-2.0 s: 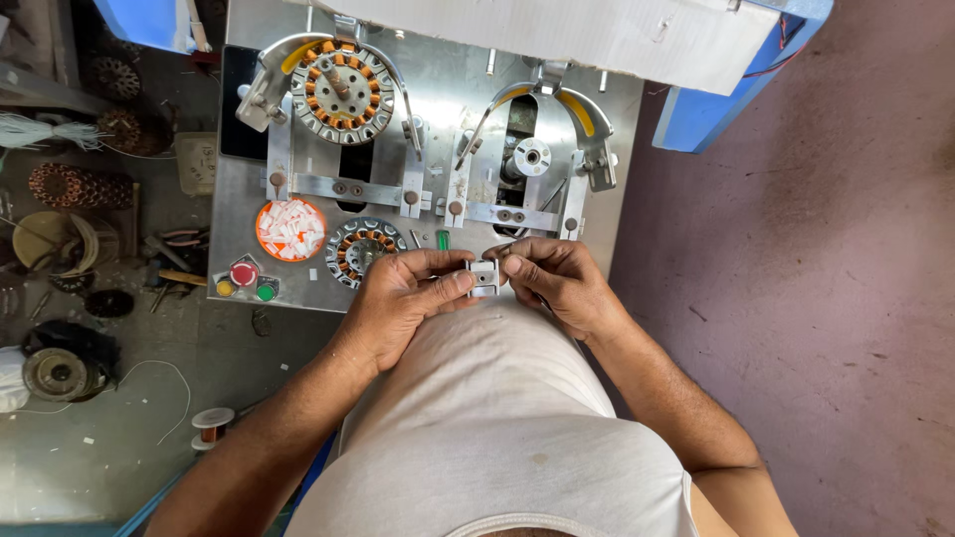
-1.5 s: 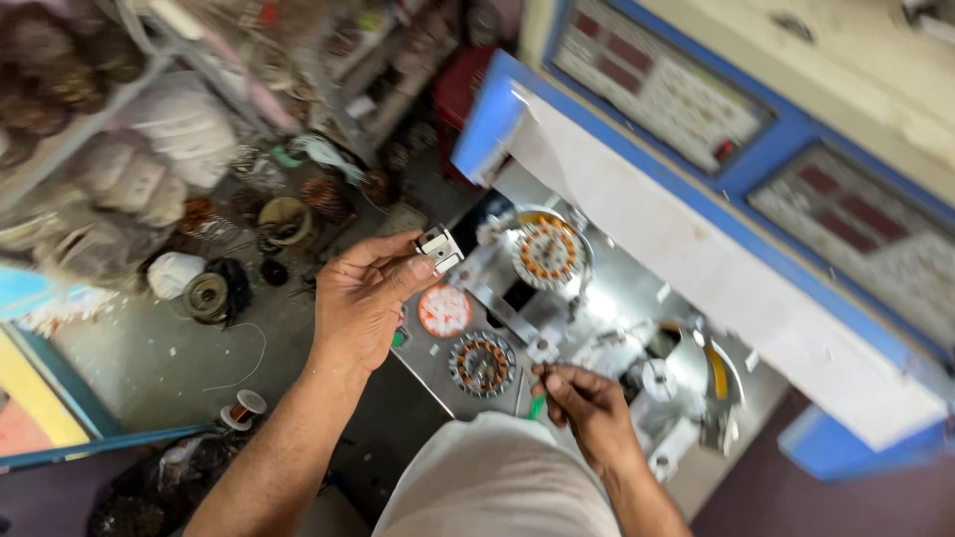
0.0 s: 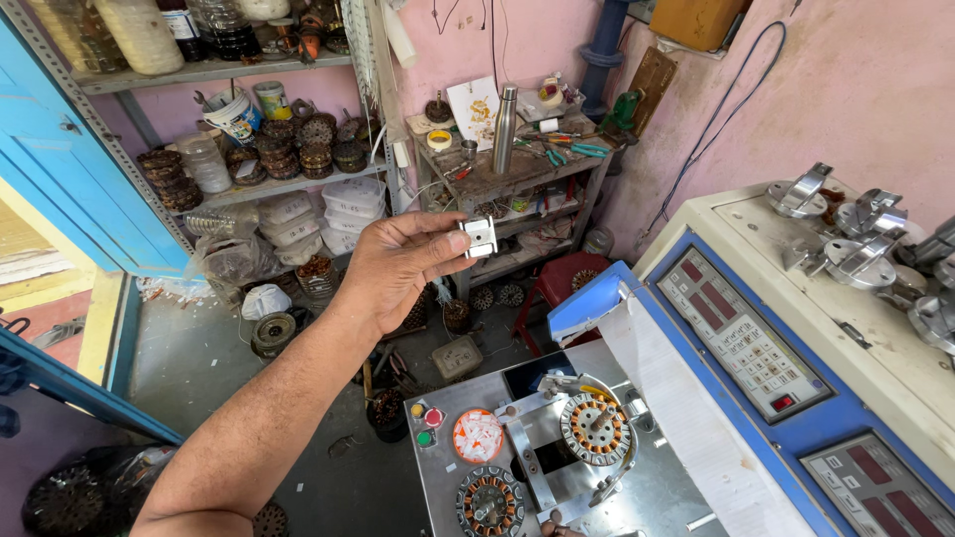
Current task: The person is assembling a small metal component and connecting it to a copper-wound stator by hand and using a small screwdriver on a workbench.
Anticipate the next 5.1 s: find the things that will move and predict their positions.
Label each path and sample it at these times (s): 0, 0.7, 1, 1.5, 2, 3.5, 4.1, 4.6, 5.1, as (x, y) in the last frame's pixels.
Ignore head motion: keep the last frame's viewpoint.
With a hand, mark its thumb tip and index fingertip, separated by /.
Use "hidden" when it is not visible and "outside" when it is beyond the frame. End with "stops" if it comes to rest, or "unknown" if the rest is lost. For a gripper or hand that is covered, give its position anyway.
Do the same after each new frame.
small metal block component: (477, 237) (625, 497) outside outside outside outside outside outside outside
left hand: (456, 239)/(461, 222) (619, 517)/(633, 485) outside outside outside outside outside outside outside

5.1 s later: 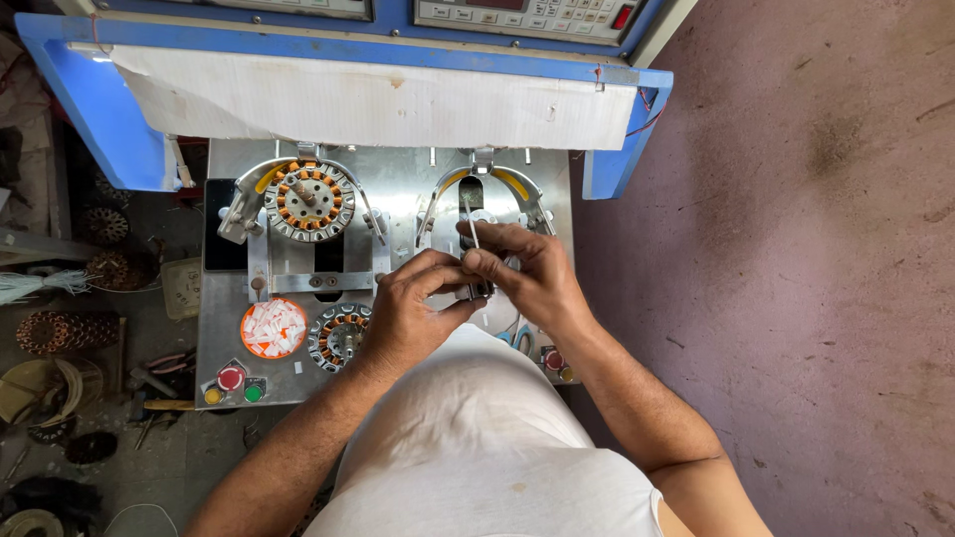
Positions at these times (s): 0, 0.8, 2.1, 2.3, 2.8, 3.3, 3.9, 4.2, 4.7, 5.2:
small metal block component: (479, 289) (472, 294) (467, 292) (468, 291) (464, 294) (468, 293) (469, 295) (468, 295) (464, 299) (479, 309)
L-shaped hex key: (473, 231) (446, 250) (523, 267) (517, 269) (499, 268) (500, 261) (515, 256) (516, 260) (499, 295) (506, 307)
right hand: (472, 264)/(464, 240) (465, 279)/(457, 247) (508, 280)/(503, 276) (494, 282)/(493, 277) (478, 288)/(479, 257) (486, 287)/(485, 252) (497, 282)/(496, 258) (512, 277)/(514, 253) (482, 304)/(487, 291) (489, 321)/(499, 302)

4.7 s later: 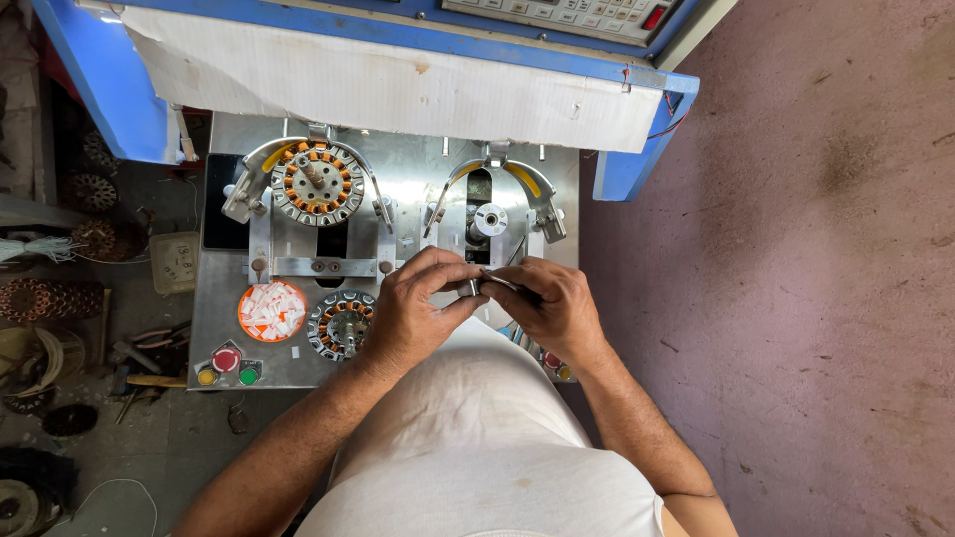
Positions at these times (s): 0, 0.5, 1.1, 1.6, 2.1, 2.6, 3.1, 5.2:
small metal block component: (470, 286) (485, 297) (490, 308) (484, 307) (479, 308) (496, 317) (482, 309) hidden
L-shaped hex key: (506, 283) (513, 296) (520, 314) (523, 296) (519, 297) (541, 299) hidden outside
left hand: (483, 298)/(478, 273) (494, 310)/(490, 283) (498, 322)/(500, 294) (486, 320)/(483, 297) (483, 322)/(480, 299) (500, 334)/(499, 307) (483, 326)/(479, 298) unknown
right hand: (488, 292)/(494, 279) (495, 309)/(506, 291) (504, 320)/(513, 306) (512, 310)/(517, 306) (513, 300)/(517, 299) (524, 304)/(512, 288) (490, 322)/(498, 312) outside

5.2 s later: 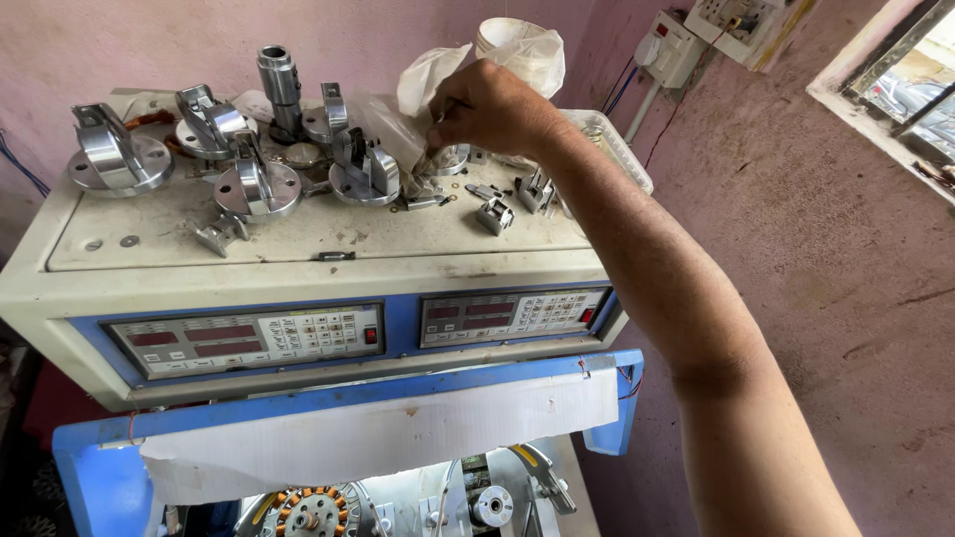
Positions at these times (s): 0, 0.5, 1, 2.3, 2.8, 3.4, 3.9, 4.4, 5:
L-shaped hex key: (446, 110) (505, 177) hidden outside hidden hidden hidden outside outside
right hand: (435, 128)/(440, 120) (515, 193)/(519, 177) (531, 210)/(525, 199) outside outside outside outside outside outside

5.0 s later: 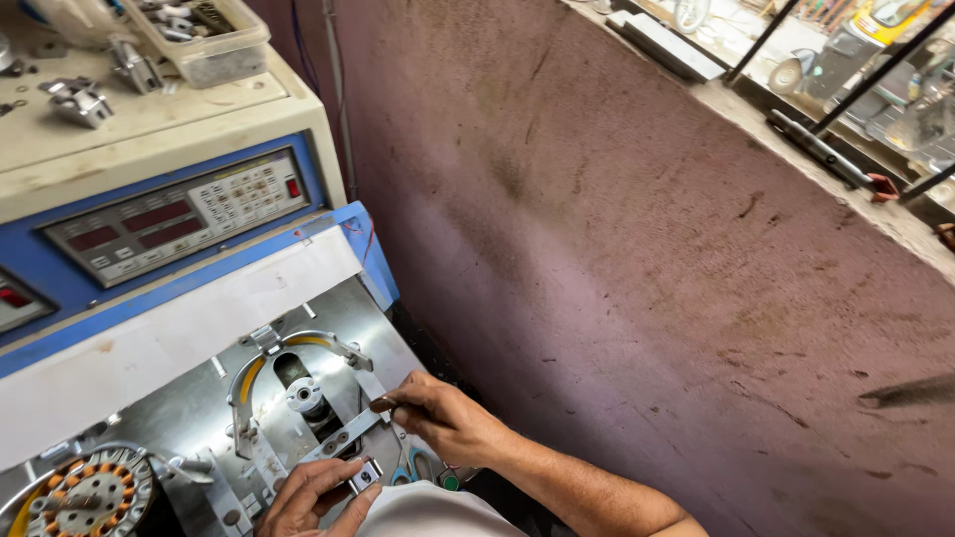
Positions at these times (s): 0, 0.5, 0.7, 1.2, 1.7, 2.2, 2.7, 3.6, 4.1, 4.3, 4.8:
small metal block component: (364, 476) (317, 480) (310, 479) (301, 479) (307, 483) (324, 482) hidden hidden (341, 493) stops
L-shaped hex key: (391, 412) (370, 391) (345, 438) (335, 442) (331, 460) hidden hidden hidden (366, 435) (378, 433) (365, 428)
left hand: (366, 487)/(359, 465) (329, 493)/(310, 467) (323, 491)/(302, 466) (318, 492)/(296, 467) (321, 496)/(302, 472) (344, 492)/(333, 473) (356, 476)/(347, 459) (368, 492)/(351, 469) (360, 496)/(343, 478) (358, 495)/(341, 477) (352, 499)/(335, 476)
right hand: (391, 422)/(374, 407) (359, 419)/(344, 398) (341, 444)/(327, 422) (322, 460)/(303, 442) (315, 473)/(298, 458) (320, 489)/(342, 463) (353, 469)/(378, 442) (338, 492)/(363, 459) (340, 493)/(352, 470) (348, 490)/(343, 469) (354, 457)/(339, 460)

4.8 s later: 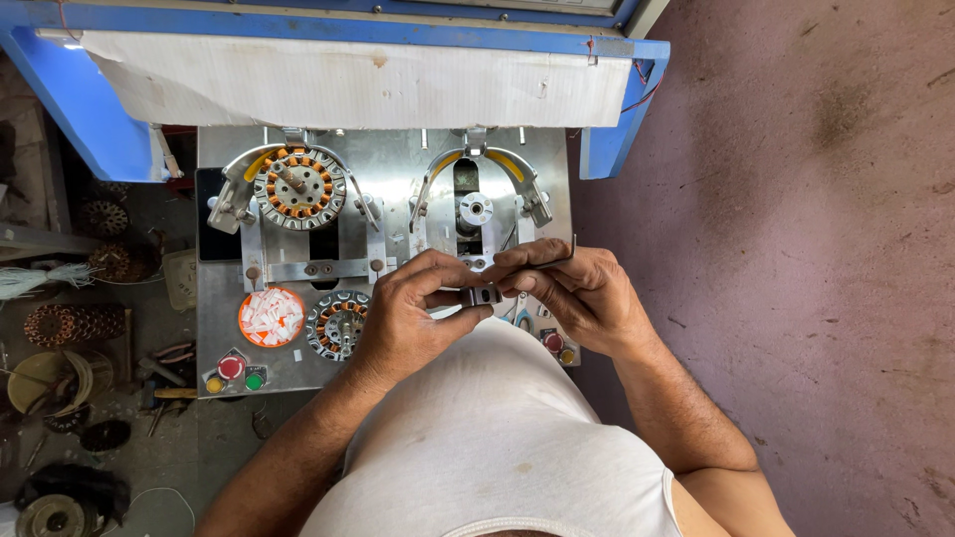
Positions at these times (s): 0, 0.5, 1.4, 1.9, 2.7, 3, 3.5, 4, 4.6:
small metal block component: (480, 294) (476, 296) (474, 301) (479, 305) (473, 343) stops
L-shaped hex key: (546, 264) (539, 274) (520, 288) (503, 260) (487, 301) (488, 322) (475, 335) (489, 323) (497, 324)
left hand: (484, 311)/(480, 282) (479, 313)/(477, 283) (486, 317)/(483, 292) (481, 319)/(478, 293) (468, 363)/(469, 328) (465, 367)/(464, 335) (463, 369)/(460, 340) (465, 371)/(462, 341) (465, 363)/(465, 332)
right hand: (521, 282)/(506, 275) (511, 290)/(522, 296) (490, 310)/(501, 292) (483, 299)/(500, 291) (513, 323)/(490, 305) (513, 326)/(493, 311) (487, 339)/(471, 333) (487, 341)/(469, 337) (495, 333)/(473, 332)

